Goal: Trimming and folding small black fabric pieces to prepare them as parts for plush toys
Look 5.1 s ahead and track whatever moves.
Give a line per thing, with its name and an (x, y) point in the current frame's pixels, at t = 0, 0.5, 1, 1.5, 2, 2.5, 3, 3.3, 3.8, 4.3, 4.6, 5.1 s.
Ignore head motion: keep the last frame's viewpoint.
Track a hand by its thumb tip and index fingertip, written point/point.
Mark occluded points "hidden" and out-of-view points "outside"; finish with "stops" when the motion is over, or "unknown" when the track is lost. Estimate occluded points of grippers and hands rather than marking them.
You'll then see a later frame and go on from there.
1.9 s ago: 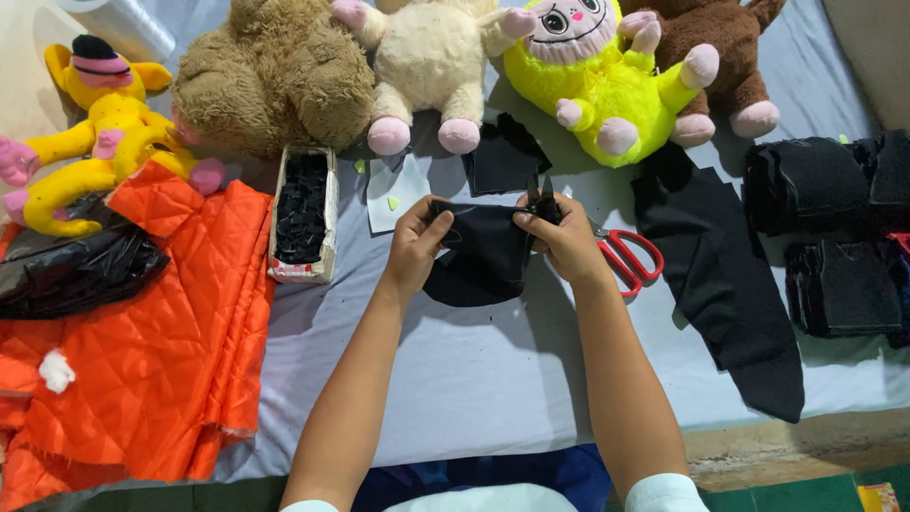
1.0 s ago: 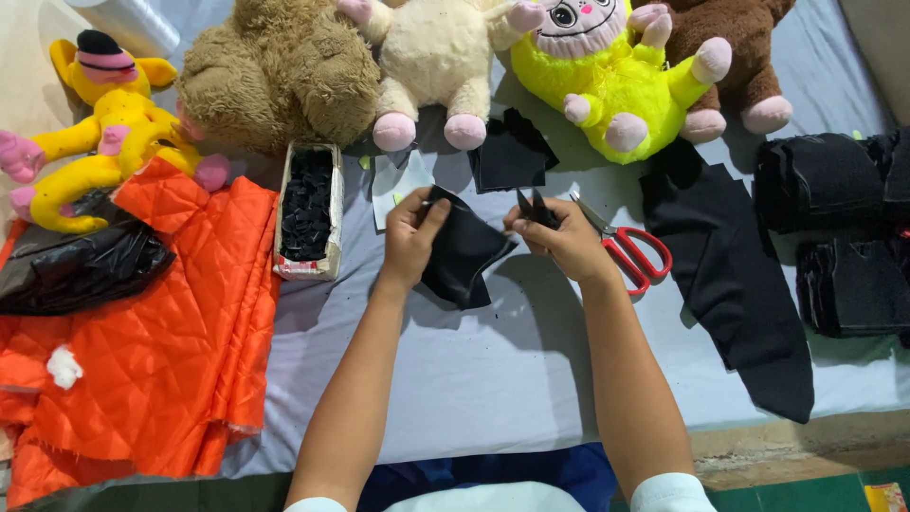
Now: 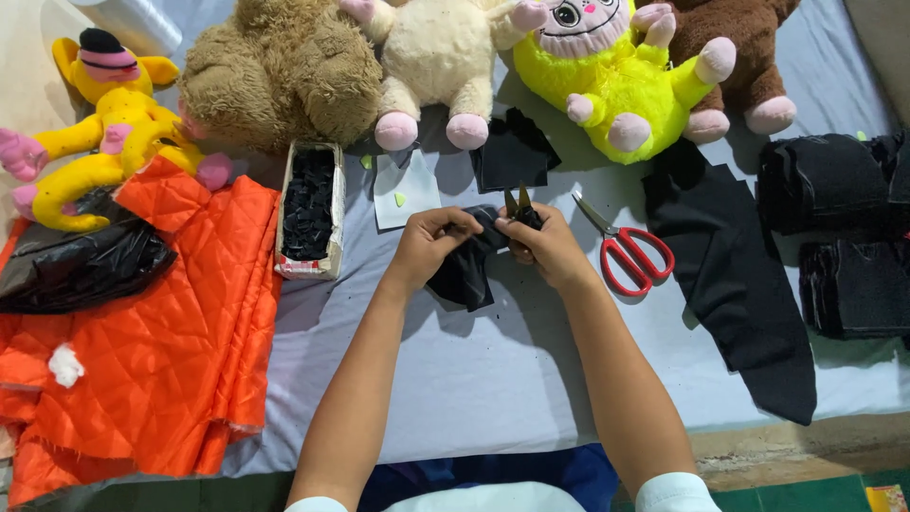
black fabric piece: (466, 260) (463, 257) (460, 249) (456, 238) stops
small black thread snips: (522, 210) (511, 215) (501, 224) (488, 221) stops
left hand: (473, 226)/(479, 225) (477, 223)/(467, 202) (468, 212)/(453, 181) (467, 214)/(439, 168) (470, 216)/(442, 166) (467, 213)/(435, 164) (475, 219)/(443, 168) stops
right hand: (498, 220)/(501, 223) (487, 232)/(489, 230) (508, 198)/(487, 232) (499, 213)/(483, 236) stops

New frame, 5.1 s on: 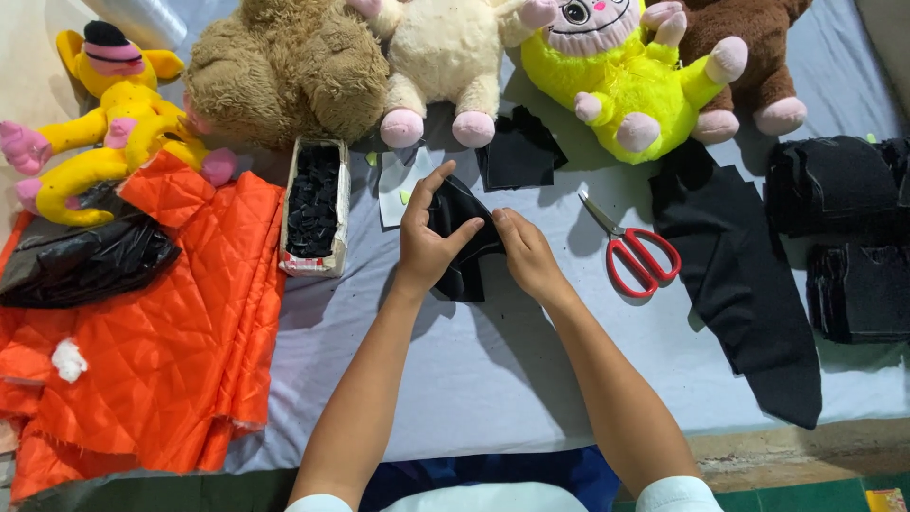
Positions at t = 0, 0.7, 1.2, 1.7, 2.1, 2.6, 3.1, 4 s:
left hand: (481, 218)/(450, 162) (483, 221)/(452, 163) (485, 222)/(454, 163) (487, 224)/(457, 164) (485, 223)/(454, 161) (487, 226)/(458, 162) (493, 240)/(474, 172) (492, 239)/(475, 169)

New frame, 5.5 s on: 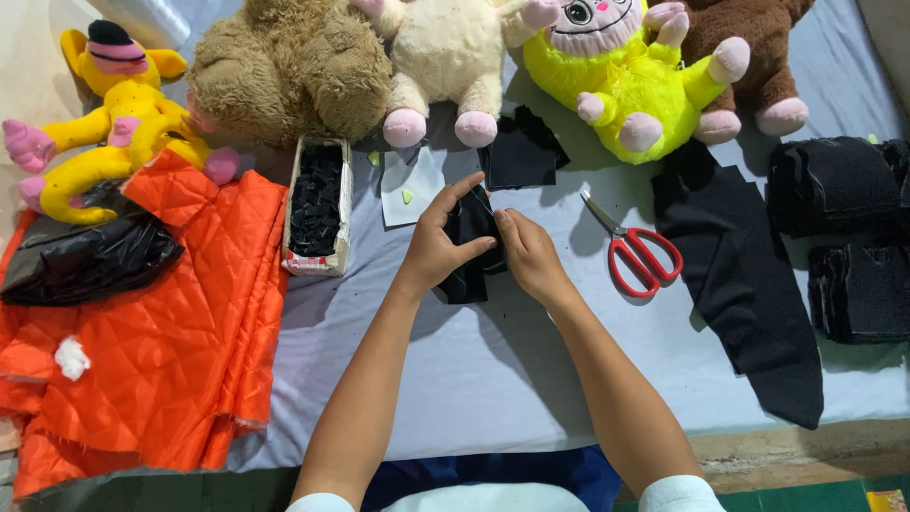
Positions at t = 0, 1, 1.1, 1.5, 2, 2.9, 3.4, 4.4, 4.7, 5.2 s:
small black thread snips: (492, 213) (494, 211) (494, 212) (493, 209) (542, 198) (535, 202) (528, 206) (506, 217) stops
left hand: (496, 241)/(481, 170) (500, 247)/(491, 174) (500, 247)/(493, 175) (498, 242)/(484, 172) (504, 253)/(504, 183) (476, 211)/(493, 194) (484, 214)/(490, 199) (497, 224)/(495, 197) (496, 222)/(493, 193) (496, 222)/(489, 190)
right hand: (505, 210)/(498, 245) (506, 210)/(498, 240) (504, 209)/(499, 240) (511, 206)/(502, 234) (503, 207)/(511, 195) (508, 215)/(506, 204) (506, 206)/(505, 199) (515, 217)/(503, 223) stops

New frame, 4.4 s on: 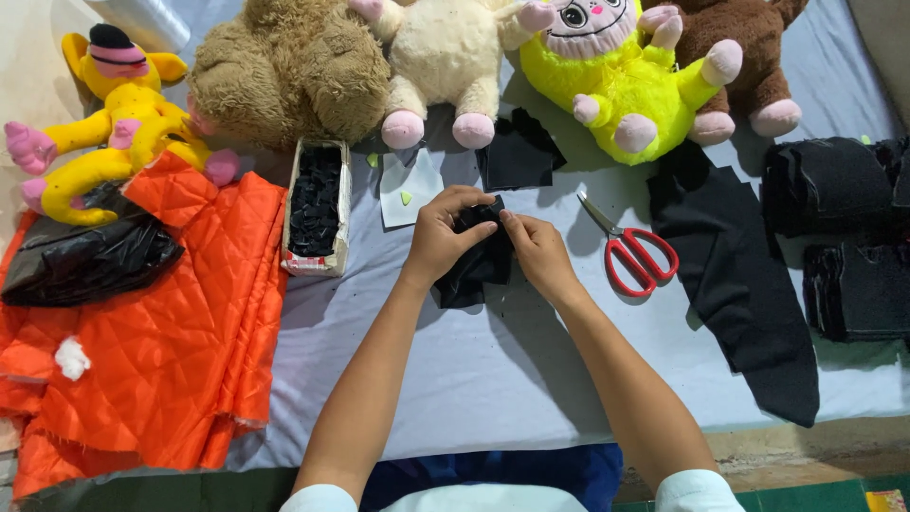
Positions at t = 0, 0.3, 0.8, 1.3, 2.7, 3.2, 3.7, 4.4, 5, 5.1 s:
small black thread snips: (503, 218) (502, 217) (501, 218) (500, 218) (534, 204) (543, 202) (514, 232) (511, 230) stops
left hand: (494, 224)/(492, 197) (494, 222)/(490, 194) (494, 222)/(487, 191) (496, 227)/(490, 194) (507, 242)/(505, 206) (500, 231)/(502, 202) (483, 219)/(479, 181) (498, 230)/(490, 180) stops
right hand: (512, 218)/(501, 224) (511, 218)/(497, 231) (512, 217)/(498, 229) (511, 215)/(497, 233) (512, 210)/(508, 211) (516, 207)/(514, 207) (521, 205)/(515, 254) (519, 208)/(506, 248) (516, 208)/(505, 243) (513, 212)/(502, 241)

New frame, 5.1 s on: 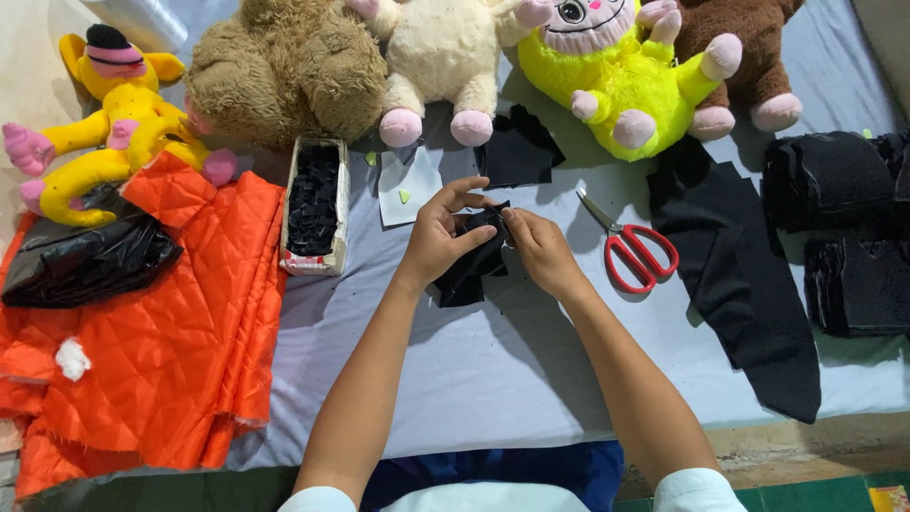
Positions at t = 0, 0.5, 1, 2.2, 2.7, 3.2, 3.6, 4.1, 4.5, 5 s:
small black thread snips: (506, 225) (502, 218) hidden (525, 208) (513, 209) (490, 223) (488, 224) (486, 224) (485, 221) (515, 211)
left hand: (493, 229)/(485, 177) (497, 232)/(489, 179) (472, 202)/(466, 182) (474, 229)/(487, 222) (469, 213)/(477, 198) (478, 221)/(485, 201) (479, 224)/(484, 201) (481, 228)/(487, 203) (481, 228)/(488, 198) (482, 216)/(479, 183)
right hand: (512, 209)/(501, 238) (511, 213)/(496, 234) (515, 211)/(516, 226) (494, 217)/(496, 207) (521, 187)/(497, 206) (492, 214)/(497, 235) (495, 218)/(498, 237) (493, 216)/(496, 236) (494, 215)/(499, 236) (486, 216)/(486, 209)

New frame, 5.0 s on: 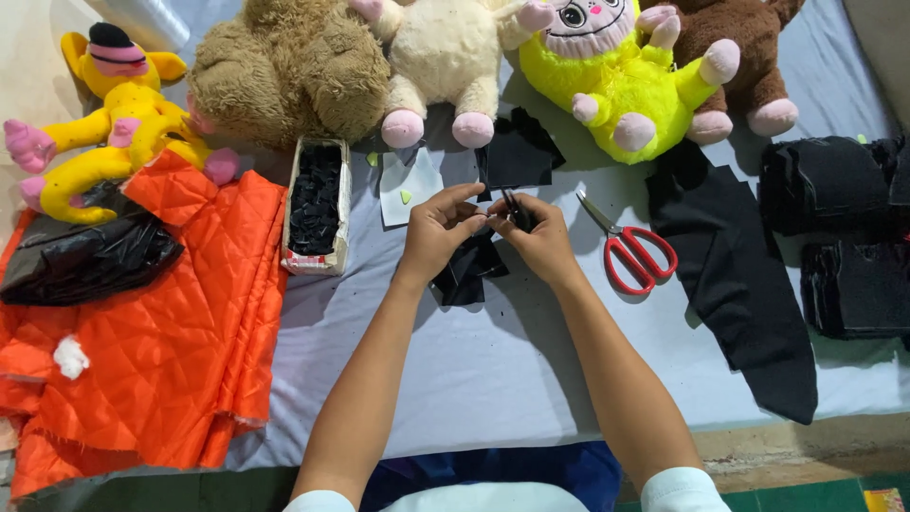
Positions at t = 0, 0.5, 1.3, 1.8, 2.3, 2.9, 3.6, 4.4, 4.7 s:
black fabric piece: (468, 265) (466, 260) (459, 282) (469, 260) stops
small black thread snips: (518, 212) (523, 194) (391, 140) (530, 184) (516, 213) (491, 219) (484, 218) (519, 210) (502, 159)
left hand: (484, 217)/(482, 184) (476, 204)/(481, 195) (470, 214)/(475, 201) (471, 208)/(479, 198) (472, 206)/(483, 190) (483, 220)/(491, 195) (486, 224)/(492, 196) (490, 226)/(483, 192) (484, 208)/(484, 189)
right hand: (489, 216)/(489, 209) (501, 197)/(494, 193) (363, 144)/(366, 131) (514, 181)/(506, 183) (513, 202)/(512, 215) (496, 215)/(497, 226) (494, 215)/(496, 226) (493, 219)/(493, 217) (476, 169)/(478, 171)

